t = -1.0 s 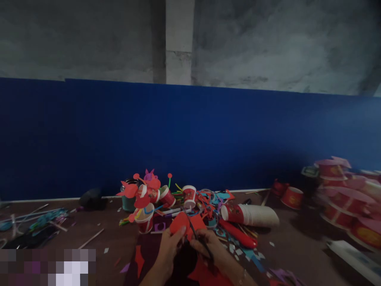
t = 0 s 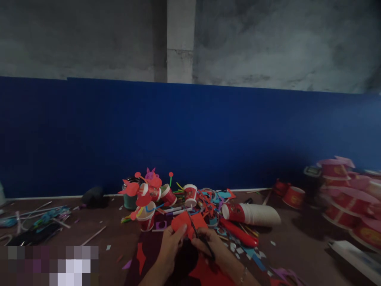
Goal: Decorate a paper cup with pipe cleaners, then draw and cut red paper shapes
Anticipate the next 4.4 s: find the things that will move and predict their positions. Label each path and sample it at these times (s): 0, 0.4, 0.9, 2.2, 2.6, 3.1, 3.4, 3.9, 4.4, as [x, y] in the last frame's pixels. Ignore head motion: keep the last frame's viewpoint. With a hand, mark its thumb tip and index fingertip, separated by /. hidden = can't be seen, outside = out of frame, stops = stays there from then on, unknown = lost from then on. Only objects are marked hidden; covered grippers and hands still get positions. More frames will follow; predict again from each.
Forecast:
left hand: [186, 223]/[181, 238] [187, 222]/[181, 235] [186, 221]/[179, 235] [187, 222]/[180, 235] [186, 221]/[182, 231] [186, 222]/[183, 232] [183, 221]/[179, 231] [184, 220]/[182, 231] [185, 221]/[182, 230]

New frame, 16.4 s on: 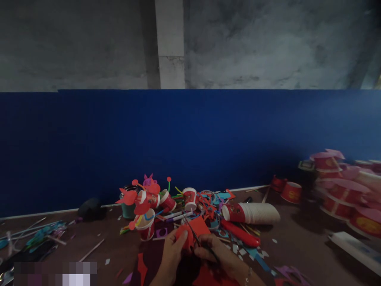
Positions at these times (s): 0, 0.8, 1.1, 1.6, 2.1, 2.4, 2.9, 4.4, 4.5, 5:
left hand: [187, 230]/[189, 236] [187, 230]/[188, 233] [189, 231]/[190, 232] [189, 233]/[191, 235] [195, 237]/[195, 236] [187, 229]/[190, 230] stops
right hand: [193, 248]/[197, 253] [193, 249]/[198, 253] [194, 251]/[198, 254] [196, 255]/[202, 257] [195, 240]/[201, 243] [192, 248]/[198, 249] [191, 252]/[197, 250] [191, 251]/[198, 251] stops

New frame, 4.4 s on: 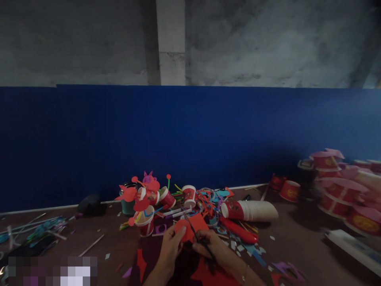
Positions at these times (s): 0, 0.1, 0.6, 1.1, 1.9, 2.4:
black-handled scissors: [198, 238] [198, 238] [198, 238] [206, 230] [210, 229] [211, 228]
large red paper circle: hidden hidden hidden [185, 238] [176, 265] [176, 265]
left hand: [186, 225]/[187, 231] [186, 225]/[187, 231] [187, 225]/[186, 230] [190, 232]/[185, 236] [165, 246]/[164, 235] [166, 242]/[165, 245]
right hand: [190, 247]/[196, 247] [190, 247]/[196, 247] [190, 245]/[198, 248] [205, 236]/[204, 230] [213, 239]/[212, 222] [217, 239]/[215, 224]

